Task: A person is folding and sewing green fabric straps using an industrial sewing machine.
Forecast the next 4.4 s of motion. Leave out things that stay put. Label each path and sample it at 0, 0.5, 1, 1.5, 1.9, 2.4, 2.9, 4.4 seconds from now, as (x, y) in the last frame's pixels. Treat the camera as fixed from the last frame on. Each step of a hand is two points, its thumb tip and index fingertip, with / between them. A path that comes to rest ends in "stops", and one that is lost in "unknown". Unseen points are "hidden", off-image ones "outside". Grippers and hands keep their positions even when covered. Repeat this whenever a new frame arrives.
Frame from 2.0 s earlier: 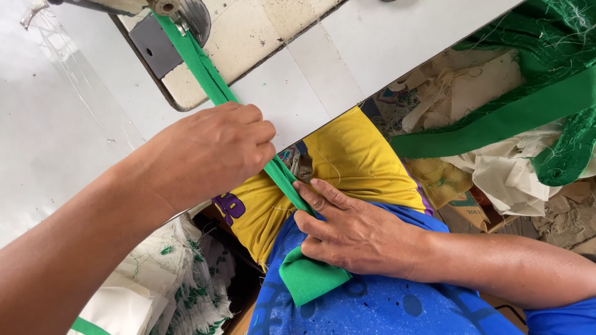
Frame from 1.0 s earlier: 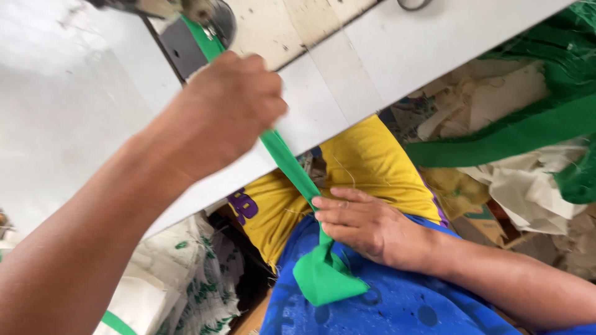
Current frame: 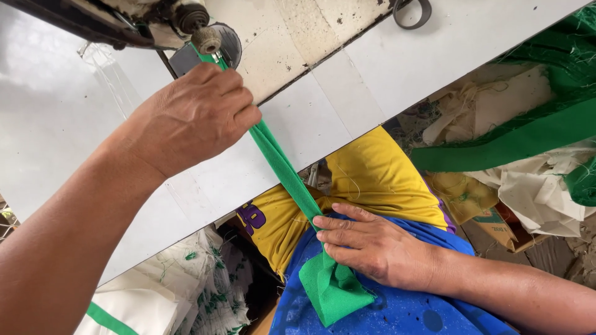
folded green fabric strap: (287, 175) (281, 181) (279, 179) (274, 178) (277, 180) (261, 164) (270, 167) (250, 144)
left hand: (241, 94)/(232, 122) (225, 90)/(229, 116) (206, 93)/(232, 94) (234, 109)/(224, 83) (263, 144)/(244, 115) (250, 116)/(225, 86) (266, 150)/(251, 130) (257, 146)/(244, 131)
right hand: (335, 258)/(331, 252) (324, 270)/(322, 263) (321, 265)/(320, 262) (327, 278)/(315, 268) (328, 268)/(313, 260) (302, 239)/(286, 232) (310, 232)/(295, 229) (275, 192)/(270, 184)

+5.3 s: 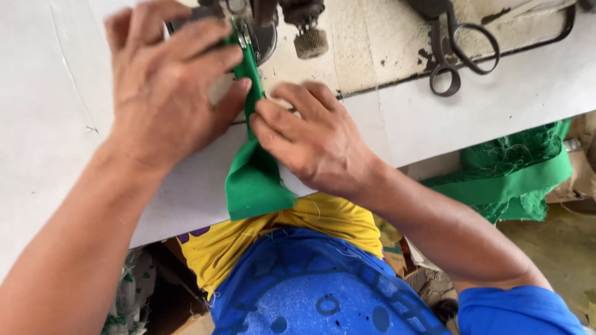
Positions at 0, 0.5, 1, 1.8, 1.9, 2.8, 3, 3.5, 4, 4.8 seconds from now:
folded green fabric strap: (255, 107) (253, 97) (242, 104) (274, 132) (272, 130) (248, 75) (237, 48) (245, 74) (254, 103) (255, 129)
left hand: (252, 71)/(240, 57) (248, 87)/(242, 89) (235, 86)/(227, 84) (295, 232)/(294, 228) (298, 231)/(298, 230) (285, 220)/(286, 223) (288, 213)/(279, 224) (275, 225)/(272, 244) (283, 245)/(278, 249) (273, 253)/(273, 251)
right hand: (265, 119)/(257, 117) (264, 109)/(256, 106) (268, 85)/(245, 66) (305, 201)/(296, 213) (310, 203)/(301, 214) (299, 215)/(310, 234) (294, 215)/(313, 235) (295, 228)/(317, 245) (297, 235)/(316, 250) (288, 249)/(295, 253)

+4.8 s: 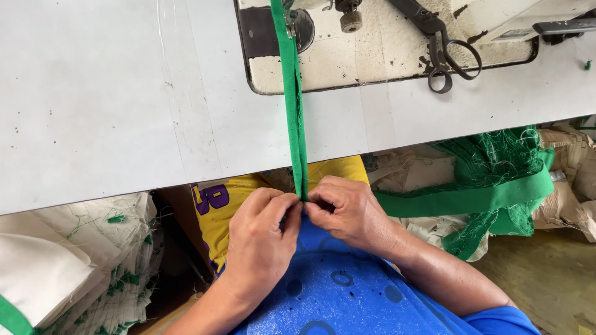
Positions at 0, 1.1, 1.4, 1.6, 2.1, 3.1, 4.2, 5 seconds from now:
folded green fabric strap: (293, 100) (301, 114) (304, 122) (308, 120) (310, 125) (307, 104) (302, 108) (310, 108)
left hand: (296, 202)/(296, 200) (308, 199)/(310, 194) (283, 118)/(284, 116) (288, 99)/(281, 105) (298, 87)/(284, 102) (297, 78)/(291, 58) (294, 79)/(293, 78) (299, 64)/(281, 85)
right hand: (307, 203)/(313, 208) (313, 196)/(305, 182) (309, 196)/(306, 190) (320, 195)/(313, 192) (322, 183)/(324, 189) (318, 193)/(308, 190) (314, 186)/(308, 184) (323, 194)/(315, 187)

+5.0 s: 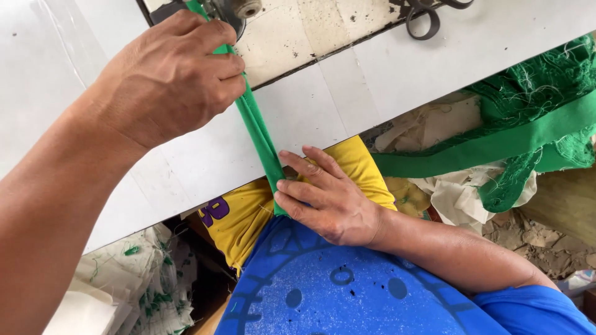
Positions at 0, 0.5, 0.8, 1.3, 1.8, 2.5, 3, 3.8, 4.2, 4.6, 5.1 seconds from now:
folded green fabric strap: (249, 109) (257, 115) (256, 112) (258, 116) (244, 99) (236, 83) (242, 79) (233, 82) (240, 81) (235, 80) (225, 65)
left hand: (223, 57)/(210, 90) (228, 70)/(218, 93) (224, 67)/(216, 93) (222, 76)/(222, 96) (242, 94)/(235, 78) (223, 55)/(214, 44) (226, 83)/(231, 73) (205, 61)/(220, 89) (235, 93)/(234, 80) (250, 108)/(233, 89) (233, 74)/(217, 61)
right hand: (290, 203)/(278, 198) (293, 182)/(300, 200) (292, 188)/(302, 202) (292, 203)/(288, 197) (284, 206)/(271, 199) (261, 160)/(254, 152) (270, 154)/(256, 145) (262, 155)/(249, 151) (277, 157)/(261, 151) (273, 163)/(256, 154) (250, 123)/(236, 118)

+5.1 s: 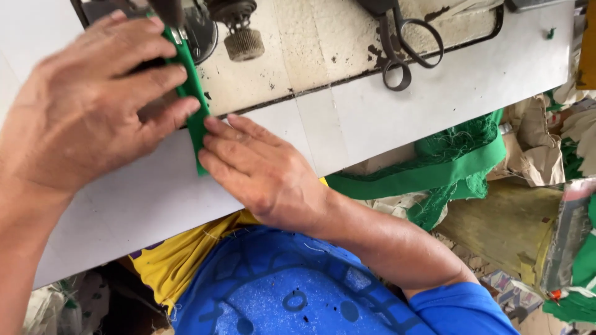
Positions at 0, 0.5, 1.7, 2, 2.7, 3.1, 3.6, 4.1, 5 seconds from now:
folded green fabric strap: (193, 88) (186, 81) (171, 58) (175, 58) (162, 41) (160, 45) (163, 48) (165, 50) (175, 45)
left hand: (200, 98)/(180, 79) (192, 107)/(190, 104) (188, 105)/(176, 114) (183, 118)/(187, 109) (187, 94)/(175, 104) (188, 105)/(178, 105) (189, 97)/(180, 111) (188, 107)/(182, 107) (179, 95)/(173, 79)
right hand: (220, 161)/(202, 153) (217, 152)/(205, 143) (204, 109)/(198, 105) (212, 126)/(203, 110) (216, 83)/(209, 81) (186, 80)/(211, 103) (204, 86)/(209, 100) (201, 107)/(202, 104) (185, 134)/(194, 80)

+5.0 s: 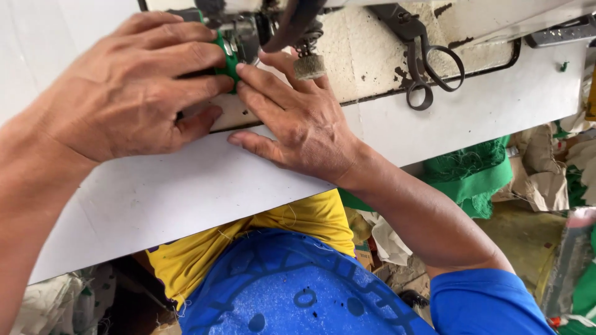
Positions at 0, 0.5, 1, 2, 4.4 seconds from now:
folded green fabric strap: (229, 56) outside outside outside outside
left hand: (226, 101)/(222, 86) (194, 35)/(200, 12) outside outside (53, 29)/outside
right hand: (229, 136)/(240, 87) (239, 101)/(254, 73) (257, 82)/(256, 65) (262, 84)/(269, 64) (447, 191)/(446, 206)

